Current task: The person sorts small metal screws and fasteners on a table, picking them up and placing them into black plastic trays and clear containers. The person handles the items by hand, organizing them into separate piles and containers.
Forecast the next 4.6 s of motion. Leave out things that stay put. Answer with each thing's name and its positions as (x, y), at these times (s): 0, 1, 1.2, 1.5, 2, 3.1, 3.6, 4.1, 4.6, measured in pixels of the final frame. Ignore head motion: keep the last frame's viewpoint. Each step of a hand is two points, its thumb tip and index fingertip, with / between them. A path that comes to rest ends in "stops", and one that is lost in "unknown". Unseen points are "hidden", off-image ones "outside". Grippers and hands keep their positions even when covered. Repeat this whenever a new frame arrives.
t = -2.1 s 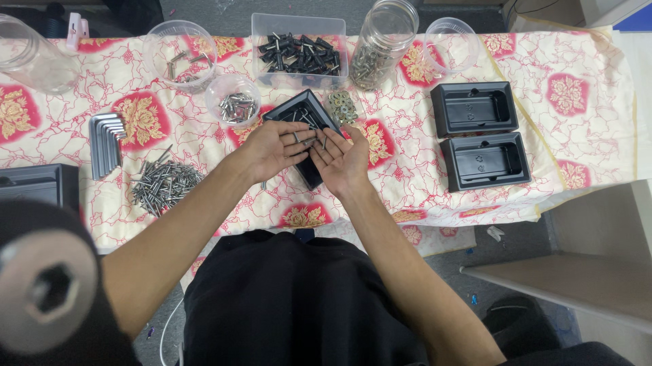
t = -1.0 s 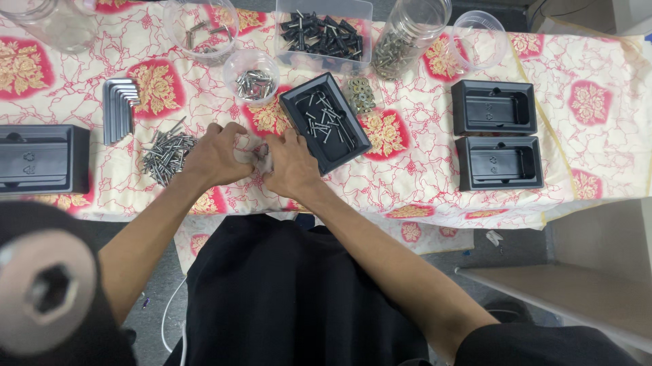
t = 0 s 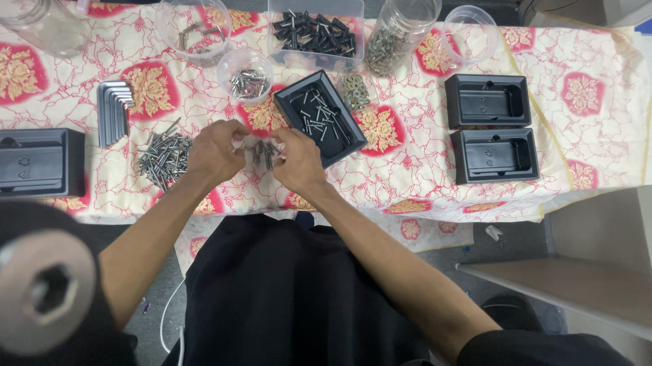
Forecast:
small bunch of silver screws: (265, 154) (265, 152) (260, 152) (260, 152) (257, 152) (323, 113) hidden hidden hidden
few loose silver screws: hidden hidden hidden hidden hidden hidden (276, 151) (266, 158) (266, 162)
left hand: (237, 151)/(243, 133) (224, 148)/(226, 137) (254, 155)/(261, 140) (252, 160)/(255, 146) (249, 152)/(253, 147) (313, 107)/(313, 105) (265, 128)/(272, 120) (259, 162)/(270, 150) (260, 167)/(263, 160)
right hand: (281, 159)/(274, 135) (269, 160)/(266, 134) (268, 153)/(265, 138) (268, 158)/(264, 148) (267, 153)/(266, 145) (336, 112)/(335, 112) (288, 141)/(289, 130) (269, 162)/(271, 160) (274, 167)/(273, 160)

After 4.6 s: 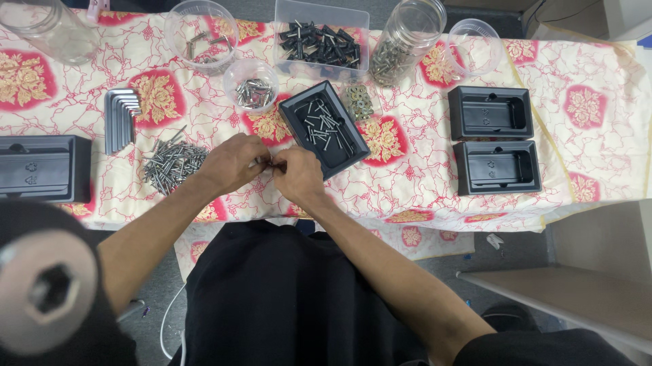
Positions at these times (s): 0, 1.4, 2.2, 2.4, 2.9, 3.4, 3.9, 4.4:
few loose silver screws: (268, 164) (271, 157) (255, 157) (256, 155) (263, 142) (310, 120) (331, 123) (326, 120)
left hand: (262, 168)/(264, 162) (259, 119)/(262, 124) (252, 163)/(255, 160) (251, 157)/(254, 151) (263, 132)/(266, 129) (299, 116)/(304, 111) (321, 110)/(329, 106) (305, 103)/(318, 103)
right hand: (276, 168)/(275, 161) (376, 117)/(348, 125) (276, 159)/(268, 154) (275, 163)/(271, 153) (268, 153)/(278, 145) (321, 124)/(325, 119) (349, 128)/(339, 116) (341, 121)/(332, 117)

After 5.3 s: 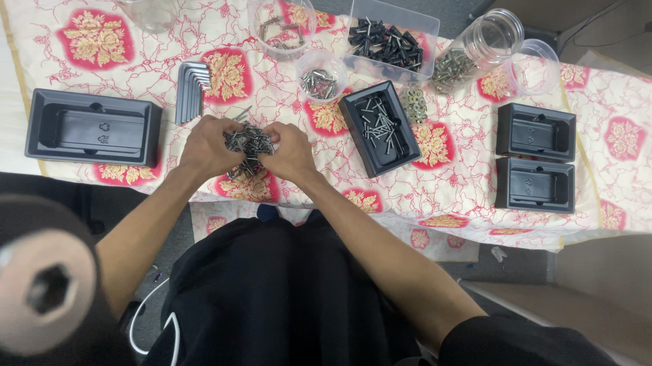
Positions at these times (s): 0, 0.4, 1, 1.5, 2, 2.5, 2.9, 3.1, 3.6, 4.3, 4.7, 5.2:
black plastic tray with screws: (380, 129) (380, 129) (380, 129) (384, 126) (378, 133) (379, 140) (360, 129) (330, 120) (220, 91) (152, 63) (132, 48) (110, 53)
left hand: (240, 154)/(238, 129) (240, 142)/(237, 128) (343, 143)/(337, 151) (397, 143)/(373, 157) (387, 144)/(367, 147) (385, 150)/(361, 154) (358, 131)/(331, 141) (321, 107)/(292, 110) (181, 67)/(158, 60) (99, 49)/(93, 64) (79, 41)/(70, 46) (62, 58)/(48, 51)
right hand: (265, 155)/(268, 134) (257, 150)/(260, 134) (382, 129)/(388, 128) (419, 143)/(429, 133) (416, 155)/(430, 149) (412, 160)/(425, 151) (393, 149)/(401, 144) (368, 135)/(375, 129) (254, 89)/(261, 83) (174, 57)/(218, 43) (166, 49)/(194, 35) (153, 55)/(167, 40)

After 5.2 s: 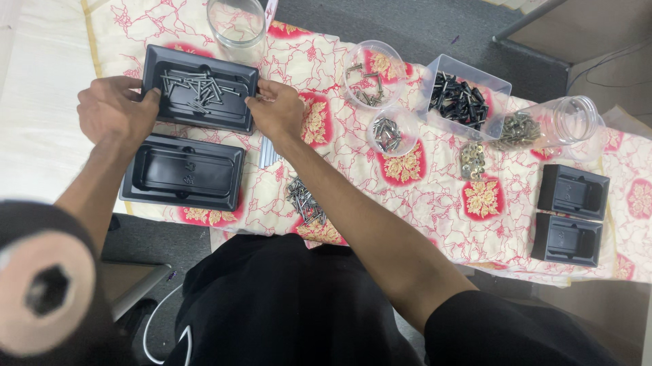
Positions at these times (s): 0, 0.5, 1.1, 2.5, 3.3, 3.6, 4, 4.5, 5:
small clear cup of silver screws: (392, 131) (392, 131) (392, 131) (341, 130) (298, 60) (291, 55) stops
left hand: (154, 94)/(138, 85) (175, 96)/(153, 80) (169, 110)/(155, 98) (338, 135)/(326, 142) (296, 79)/(290, 83) (289, 71)/(278, 73) (312, 96)/(297, 88) (392, 207)/(394, 185) (406, 196)/(398, 184)
right hand: (249, 99)/(260, 82) (260, 106)/(265, 92) (318, 126)/(318, 119) (393, 122)/(381, 137) (394, 102)/(378, 110) (390, 100)/(373, 114) (387, 139)/(379, 147) (416, 188)/(412, 186) (425, 206)/(419, 200)

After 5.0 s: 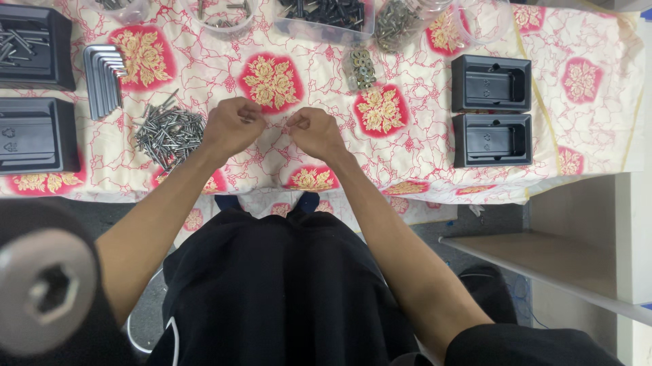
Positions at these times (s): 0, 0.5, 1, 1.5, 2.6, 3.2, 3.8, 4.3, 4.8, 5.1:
wide clear round tub: (221, 9) (223, 7) (242, 22) (279, 53) (261, 64) (239, 61) (230, 11) (223, 9) (194, 53) (202, 66)
tall clear jar of bolts: (410, 17) (410, 17) (410, 17) (410, 17) (449, 40) (331, 80) (302, 73) stops
handful of dark bolts: (224, 15) (228, 22) (249, 42) (283, 74) (269, 80) (248, 80) (237, 40) (234, 31) (200, 71) (195, 71)
left hand: (263, 121)/(258, 112) (219, 32)/(227, 52) (235, 49)/(242, 65) (270, 73)/(272, 93) (257, 84)/(261, 100) (232, 87)/(239, 101) (205, 45)/(213, 53) (214, 36)/(226, 48) (181, 81)/(183, 85) (197, 103)/(176, 77)
right hand: (293, 129)/(290, 125) (293, 84)/(289, 89) (293, 57)/(292, 67) (359, 58)/(377, 56) (414, 48)/(470, 43) (295, 107)/(350, 73) (297, 86)/(318, 51) outside/(335, 15) (249, 90)/(238, 96) (250, 77)/(228, 74)

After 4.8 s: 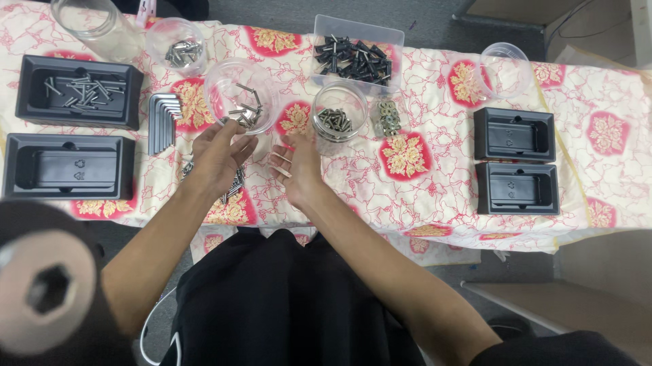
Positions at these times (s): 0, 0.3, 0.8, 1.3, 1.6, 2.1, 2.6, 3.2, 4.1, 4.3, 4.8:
wide clear round tub: (242, 97) (247, 108) (254, 107) (228, 80) (241, 84) (268, 80) (268, 81) (266, 77) (230, 85) (243, 95) (216, 72)
handful of dark bolts: (246, 112) (240, 112) (251, 108) (274, 142) (282, 149) (356, 118) (348, 121) hidden hidden hidden hidden
single dark bolt: hidden hidden hidden (247, 105) (257, 105) (286, 103) (287, 103) (285, 99) hidden hidden (278, 125)
left hand: (234, 123)/(234, 126) (245, 142)/(229, 119) (255, 144)/(223, 105) (226, 113)/(221, 108) (237, 113)/(238, 114) (266, 111)/(268, 112) (266, 110)/(268, 112) (267, 108)/(261, 104) (241, 135)/(203, 90) (240, 139)/(206, 89) (229, 123)/(197, 92)
right hand: (292, 132)/(280, 137) (291, 119)/(271, 116) (285, 119)/(267, 113) (282, 124)/(273, 121) (290, 125)/(278, 124) (377, 99)/(352, 90) (396, 96)/(357, 106) (377, 91)/(341, 97) (285, 115)/(259, 112) (283, 114)/(260, 111) (291, 118)/(277, 113)

